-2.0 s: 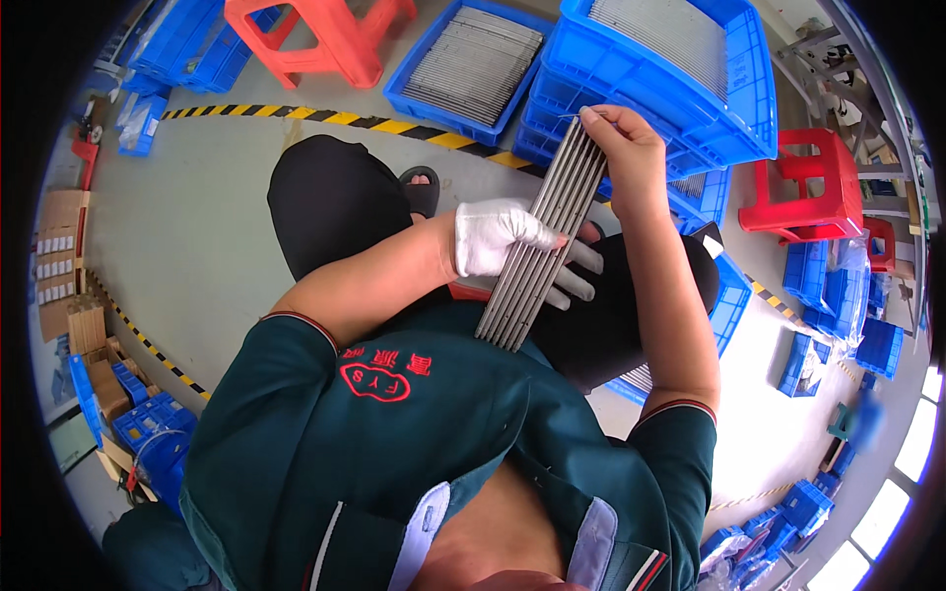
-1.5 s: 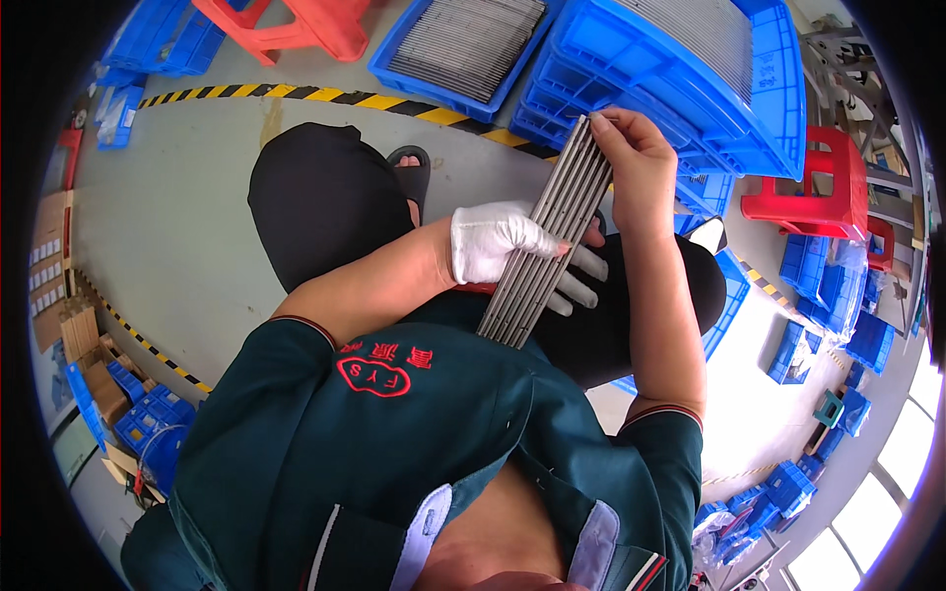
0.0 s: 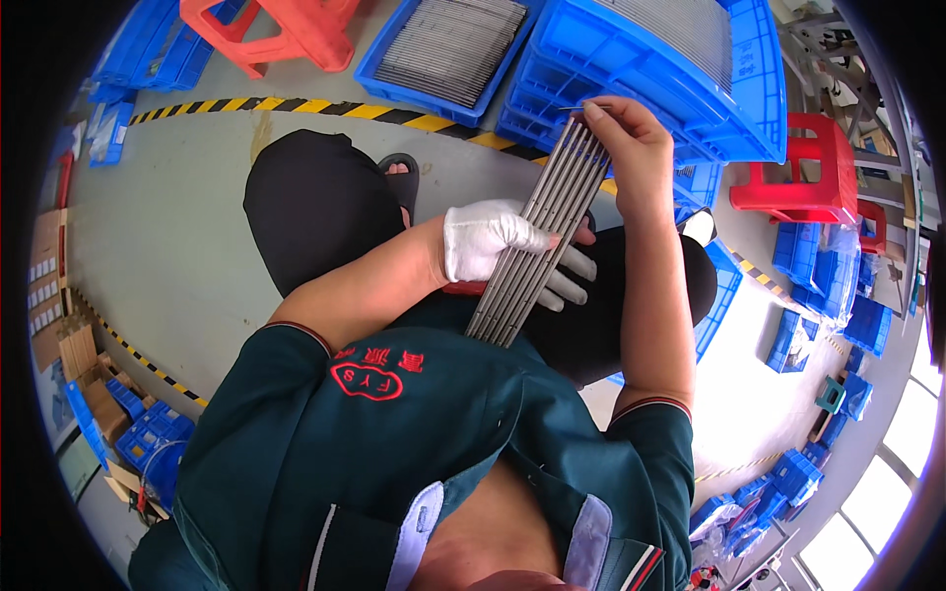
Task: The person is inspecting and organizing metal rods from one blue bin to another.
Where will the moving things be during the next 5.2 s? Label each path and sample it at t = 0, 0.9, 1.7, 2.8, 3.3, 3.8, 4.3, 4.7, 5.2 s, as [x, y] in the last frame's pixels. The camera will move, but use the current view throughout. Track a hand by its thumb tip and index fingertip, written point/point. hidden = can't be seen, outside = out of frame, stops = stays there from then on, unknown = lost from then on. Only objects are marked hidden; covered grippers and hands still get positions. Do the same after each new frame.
bundle of metal rods: [538, 233] [536, 232] [509, 189] stops
left hand: [558, 236]/[587, 241] [556, 238]/[582, 235] [533, 187]/[548, 172] stops
right hand: [591, 106]/[585, 104] [583, 118]/[582, 115] [556, 158]/[559, 156] [540, 163]/[541, 152] [536, 163]/[539, 157] [537, 164]/[539, 157] [529, 168]/[531, 158] stops

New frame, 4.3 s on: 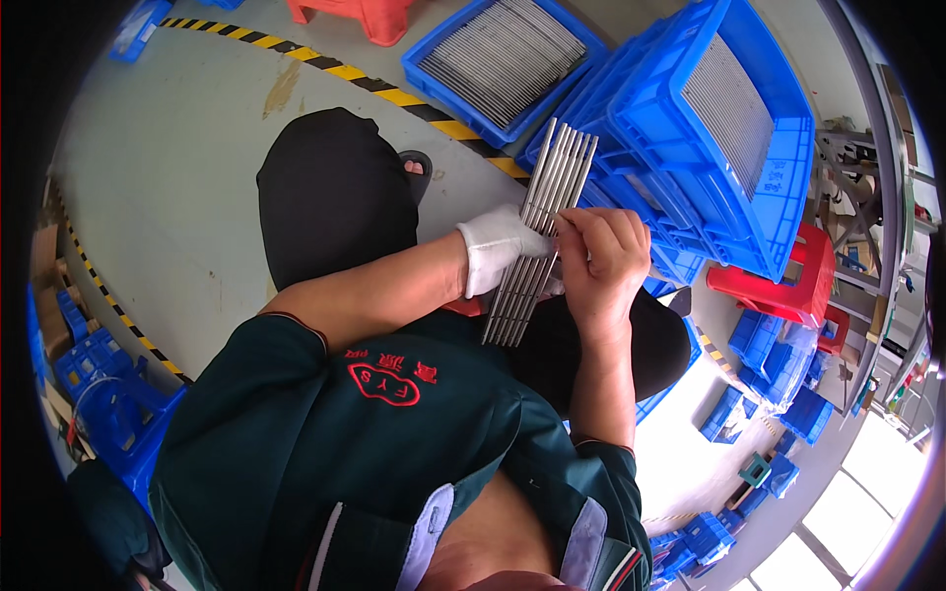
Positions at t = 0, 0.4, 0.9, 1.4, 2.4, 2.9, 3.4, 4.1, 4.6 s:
bundle of metal rods: [538, 233] [535, 232] [538, 235] [535, 234] [537, 233] [538, 232] [524, 206] [516, 197] [517, 199]
left hand: [560, 241]/[569, 232] [557, 240]/[567, 231] [560, 241]/[568, 233] [555, 243]/[562, 233] [556, 240]/[568, 227] [560, 240]/[568, 229] [543, 184]/[561, 190] [536, 182]/[548, 178] [533, 177]/[548, 178]
right hand: [564, 224]/[571, 217] [564, 227]/[566, 217] [563, 224]/[567, 219] [553, 219]/[556, 215] [549, 212]/[553, 206] [551, 214]/[556, 209] [577, 219]/[583, 214] [553, 218]/[555, 214] [554, 217]/[560, 214]

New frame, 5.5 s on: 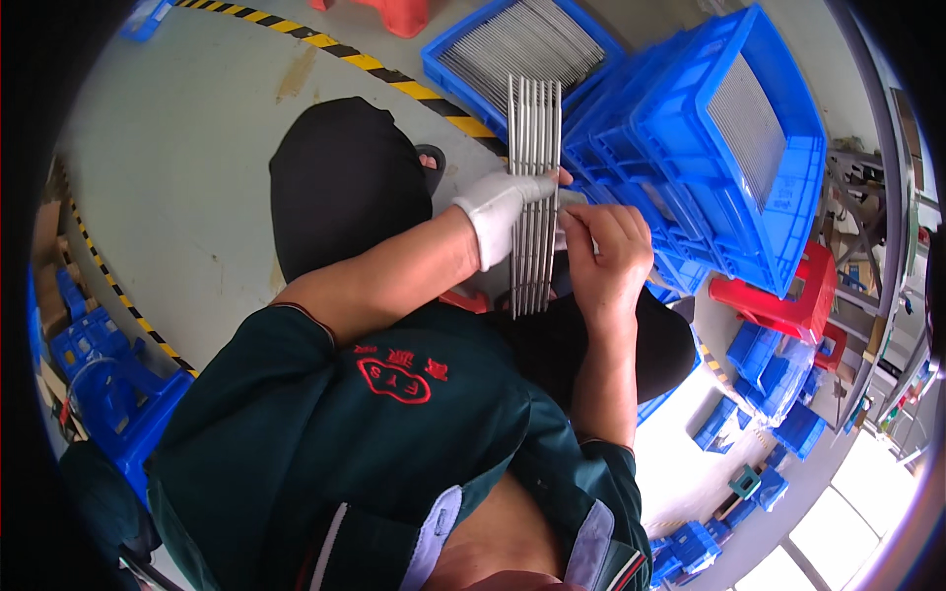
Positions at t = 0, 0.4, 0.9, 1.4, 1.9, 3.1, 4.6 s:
right hand: [576, 222]/[580, 218] [572, 228]/[577, 226] [579, 223]/[584, 220] [572, 228]/[580, 223] [566, 229]/[568, 227] [563, 227]/[567, 224] [559, 231]/[562, 225]

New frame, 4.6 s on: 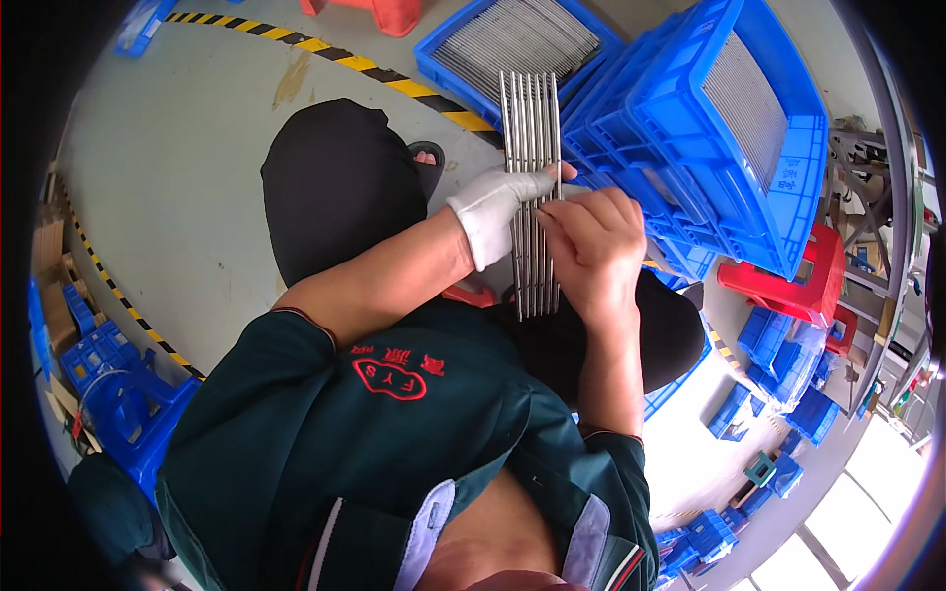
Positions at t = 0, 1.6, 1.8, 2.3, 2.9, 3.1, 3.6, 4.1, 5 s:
bundle of metal rods: [534, 194] [533, 191] [535, 193] [530, 191] [529, 189] [526, 189] [516, 172] stops
left hand: [554, 170]/[569, 173] [553, 168]/[571, 172] [555, 169]/[571, 173] [551, 166]/[566, 172] [548, 168]/[563, 172] [544, 166]/[561, 170] [534, 150]/[544, 139] stops
right hand: [554, 217]/[557, 210] [545, 215]/[551, 210] [546, 215]/[551, 210] [540, 215]/[546, 209] [531, 219]/[536, 214] [530, 215]/[535, 207] [584, 225]/[588, 220] [575, 228]/[581, 224] [555, 230]/[560, 224]

